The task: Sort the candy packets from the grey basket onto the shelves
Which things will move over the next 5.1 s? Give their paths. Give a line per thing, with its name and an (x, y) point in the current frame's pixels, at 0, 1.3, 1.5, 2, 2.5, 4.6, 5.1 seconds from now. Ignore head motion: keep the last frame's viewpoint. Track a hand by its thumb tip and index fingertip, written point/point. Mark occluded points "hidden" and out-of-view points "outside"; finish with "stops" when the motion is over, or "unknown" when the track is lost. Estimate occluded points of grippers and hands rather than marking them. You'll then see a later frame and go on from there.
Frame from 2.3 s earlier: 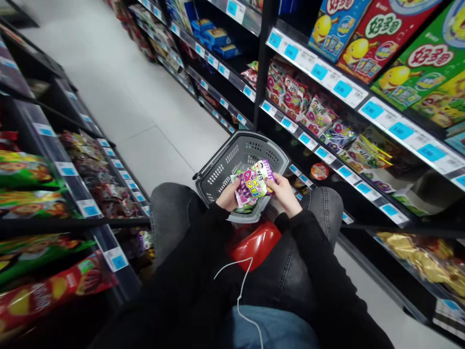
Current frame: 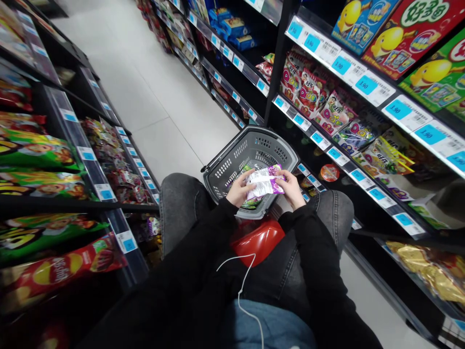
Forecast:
left hand: (258, 186)/(256, 170) (255, 185)/(244, 178) (253, 183)/(246, 170) (250, 182)/(252, 173) (243, 178)/(244, 178) (254, 189)/(253, 186) (256, 188)/(254, 186)

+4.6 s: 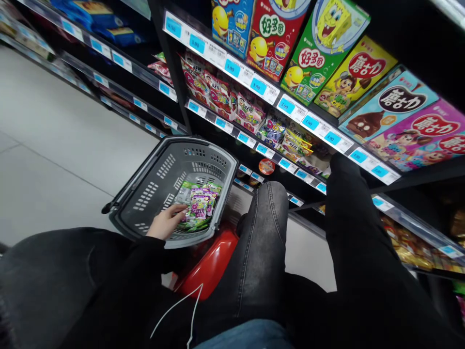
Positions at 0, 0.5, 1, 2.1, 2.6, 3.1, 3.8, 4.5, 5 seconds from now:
purple grape candy packet: hidden hidden (326, 176) (190, 198) (183, 199) (186, 210) (188, 202) stops
left hand: (188, 213)/(187, 209) (190, 212)/(189, 209) (194, 212)/(194, 210) (175, 208)/(182, 195) (154, 198)/(179, 192) (180, 214)/(186, 204) (178, 214)/(176, 198) (180, 212)/(172, 209) (177, 210)/(179, 204)

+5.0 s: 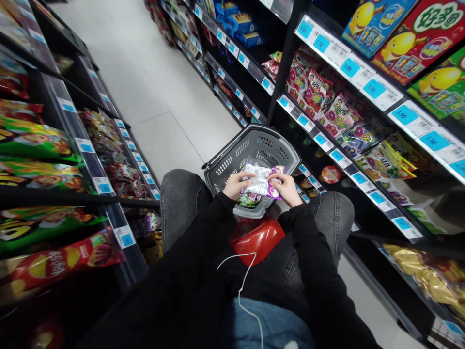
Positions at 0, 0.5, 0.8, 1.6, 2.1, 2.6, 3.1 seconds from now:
left hand: (253, 182)/(254, 178) (250, 182)/(254, 181) (256, 183)/(252, 186) (254, 178)/(256, 173) (254, 182)/(257, 173) (245, 174)/(253, 182) (253, 176)/(244, 188)
right hand: (270, 182)/(267, 180) (272, 185)/(265, 184) (265, 179)/(266, 187) (274, 179)/(278, 173) (282, 176)/(280, 167) (276, 173)/(276, 174) (280, 173)/(278, 172)

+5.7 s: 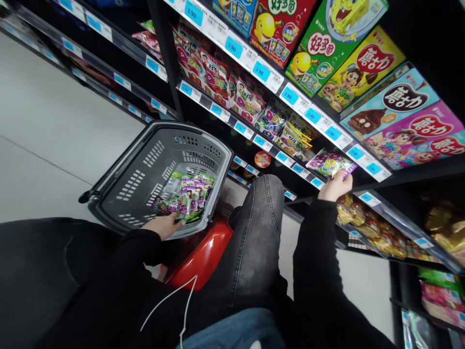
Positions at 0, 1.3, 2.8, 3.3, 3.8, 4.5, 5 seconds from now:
purple grape candy packet: hidden (180, 193) (191, 194) (188, 194) (189, 194) (184, 193) (189, 190)
left hand: (183, 221)/(179, 218) (137, 189)/(176, 189) (174, 206)/(173, 187) (175, 204)/(171, 198) (169, 203)/(170, 201) (164, 198)/(151, 190) (164, 201)/(158, 193)

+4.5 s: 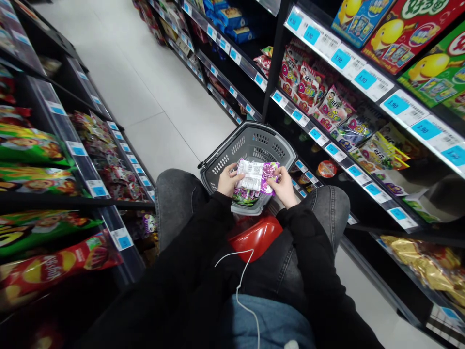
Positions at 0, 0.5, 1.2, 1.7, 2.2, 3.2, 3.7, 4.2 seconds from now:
purple grape candy packet: (257, 176) (262, 175) (255, 178) (261, 195) (249, 180) stops
left hand: (247, 176)/(239, 167) (248, 178)/(244, 171) (250, 184)/(255, 176) (258, 200)/(261, 199) (245, 195)/(238, 183) (246, 200)/(241, 193) (244, 201)/(240, 195) (249, 201)/(246, 193)
right hand: (268, 180)/(275, 178) (279, 176)/(282, 169) (271, 178)/(271, 174) (275, 174)/(271, 172) (256, 181)/(254, 182) unknown

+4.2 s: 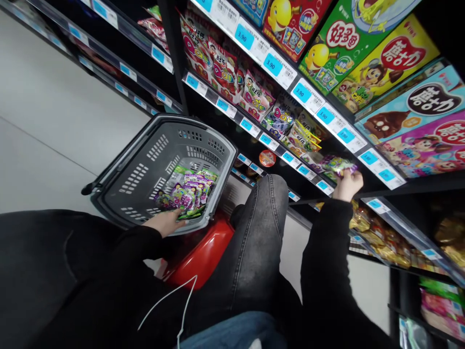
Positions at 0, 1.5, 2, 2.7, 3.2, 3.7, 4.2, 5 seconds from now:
purple grape candy packet: (339, 167) (186, 194) (184, 194) (182, 194) (182, 189) (178, 188) (182, 189) (180, 194)
left hand: (187, 220)/(183, 211) (176, 201)/(176, 185) (174, 203)/(168, 195) (175, 198)/(161, 201) (163, 193)/(167, 186) (157, 187)/(163, 181) (171, 200)/(169, 185) (159, 187)/(171, 187)
right hand: (351, 167)/(345, 167) (199, 193)/(199, 184) (200, 192)/(194, 190) (191, 194)/(197, 194) (199, 187)/(204, 173) (197, 183)/(202, 170) (198, 188)/(205, 167) (196, 187)/(198, 184)

